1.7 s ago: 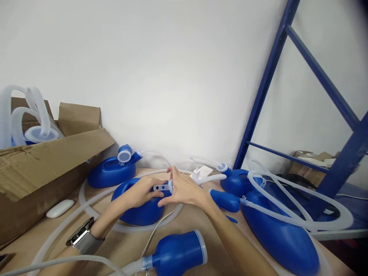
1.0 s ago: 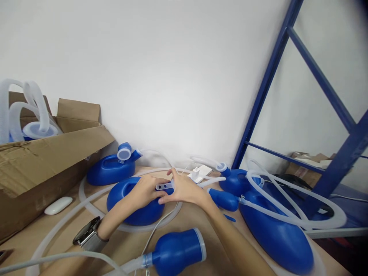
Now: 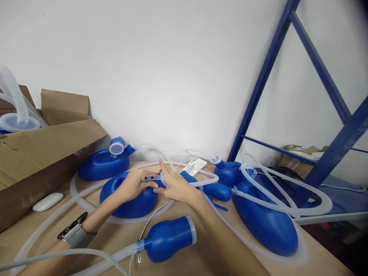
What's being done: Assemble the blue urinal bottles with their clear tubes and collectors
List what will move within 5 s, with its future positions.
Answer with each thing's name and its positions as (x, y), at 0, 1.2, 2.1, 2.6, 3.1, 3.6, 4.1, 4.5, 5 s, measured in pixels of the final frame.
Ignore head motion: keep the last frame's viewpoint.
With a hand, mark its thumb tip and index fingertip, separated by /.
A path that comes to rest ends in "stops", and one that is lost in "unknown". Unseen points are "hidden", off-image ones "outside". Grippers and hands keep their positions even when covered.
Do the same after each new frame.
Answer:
clear tube with cap: (204, 182) (203, 174) (202, 178) (201, 179) (202, 177) (201, 178) (204, 174) stops
left hand: (158, 182)/(162, 180) (152, 177)/(148, 180) (149, 176)/(150, 180) (148, 175)/(150, 179) (151, 178)/(150, 182) (148, 180)/(149, 182) (149, 178)/(154, 176) (156, 198)/(161, 170) (159, 189)/(163, 170)
right hand: (153, 191)/(157, 160) (151, 186)/(159, 174) (154, 178)/(158, 175) (154, 177)/(158, 175) (154, 178)/(157, 175) (154, 179)/(157, 175) (155, 189)/(156, 167) (165, 194)/(162, 169) (164, 188)/(164, 167)

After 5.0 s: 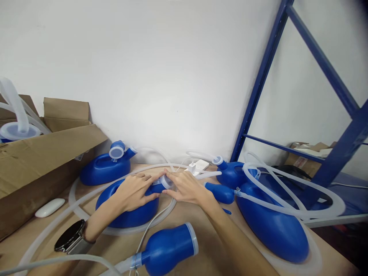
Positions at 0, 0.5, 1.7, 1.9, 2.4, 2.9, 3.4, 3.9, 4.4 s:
clear tube with cap: (205, 176) (205, 172) (197, 173) stops
left hand: (159, 192)/(162, 173) (158, 191)/(163, 172) (158, 194)/(158, 182) (158, 194)/(157, 181) (158, 193)/(167, 174) (160, 193)/(168, 179) (160, 192)/(163, 171) (161, 192)/(162, 170) (161, 192)/(161, 164)
right hand: (164, 191)/(163, 170) (168, 190)/(162, 173) (158, 186)/(163, 179) (159, 184)/(164, 179) (161, 185)/(162, 172) (169, 181)/(164, 170) (167, 183)/(163, 172) (163, 182)/(163, 172) (162, 180)/(165, 176)

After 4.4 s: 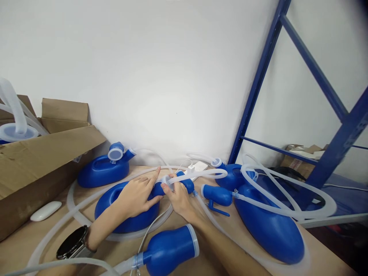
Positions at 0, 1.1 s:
blue urinal bottle: (127, 212) (175, 179)
clear tube with cap: (197, 175) (230, 151)
right hand: (163, 182)/(165, 178) (200, 150)/(199, 148)

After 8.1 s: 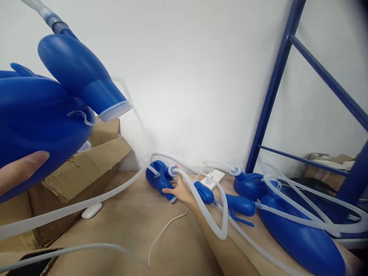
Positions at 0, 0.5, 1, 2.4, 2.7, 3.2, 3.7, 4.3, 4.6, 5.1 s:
blue urinal bottle: hidden hidden (178, 168) (197, 254) (214, 269) (204, 267) (204, 267) (217, 256) (218, 223) (239, 242)
blue collector cup: hidden hidden (201, 123) (208, 219) (222, 226) (215, 224) (201, 213) (206, 223) (193, 202) (195, 206)
clear tube with cap: (194, 192) (199, 166) stops
clear tube with cap: hidden hidden (304, 139) (339, 250) (329, 246) (325, 229) stops
translucent round lid: hidden hidden (210, 134) (210, 244) (230, 259) (216, 256) (200, 228) (199, 245) (182, 213) (187, 214)

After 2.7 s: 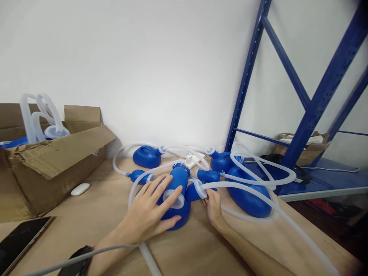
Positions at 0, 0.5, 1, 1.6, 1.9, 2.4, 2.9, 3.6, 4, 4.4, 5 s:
blue urinal bottle: (171, 213) (159, 209) (159, 209) (171, 203) (179, 185) stops
blue collector cup: (178, 184) (173, 183) (166, 179) (166, 183) (156, 168) (162, 174) (165, 174) (161, 172) (157, 173) (158, 170) (174, 163)
clear tube with cap: (247, 188) (245, 176) stops
translucent round lid: (174, 199) (163, 199) (156, 183) (153, 192) (140, 172) (148, 175) (151, 174) (148, 167) (144, 168) (140, 170) (149, 179)
translucent plastic ring: hidden hidden hidden hidden hidden hidden hidden hidden hidden (147, 167) (162, 162)
left hand: (173, 210)/(180, 187) (168, 198)/(169, 186) (162, 186)/(161, 176) (162, 194)/(158, 184) (153, 178)/(146, 161) (158, 180)/(155, 167) (160, 178)/(156, 172) (152, 163)/(156, 166) (146, 163)/(153, 166) (139, 161)/(145, 164) (155, 167)/(157, 176)
right hand: (204, 184)/(206, 201) (174, 213)/(164, 181) (164, 192)/(154, 168) (179, 193)/(175, 149) (195, 177)/(184, 153) (160, 184)/(155, 163) (164, 185)/(158, 166) (161, 181)/(156, 161) (158, 181)/(154, 161) (157, 180)/(156, 158) (173, 174)/(169, 152)

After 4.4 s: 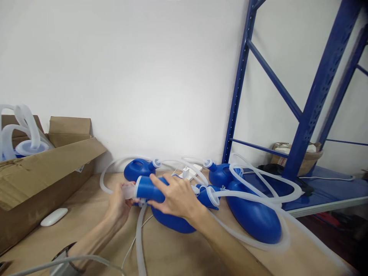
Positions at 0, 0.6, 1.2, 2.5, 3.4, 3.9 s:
blue collector cup: (152, 189) (169, 181) (166, 188) (162, 192) (165, 189) (145, 188)
translucent round lid: (129, 192) (139, 204) (119, 218) stops
translucent plastic ring: (137, 188) (155, 182) (151, 188) (145, 193) (113, 223) (113, 223)
left hand: (129, 179)/(137, 182) (148, 187)/(151, 196) (137, 207)/(140, 198) (154, 201)/(141, 205) (134, 199)/(137, 197) (145, 191)/(143, 175)
right hand: (150, 203)/(150, 176) (168, 195)/(164, 167) (166, 200)/(159, 173) (162, 205)/(154, 179) (169, 200)/(158, 174) (154, 201)/(163, 181)

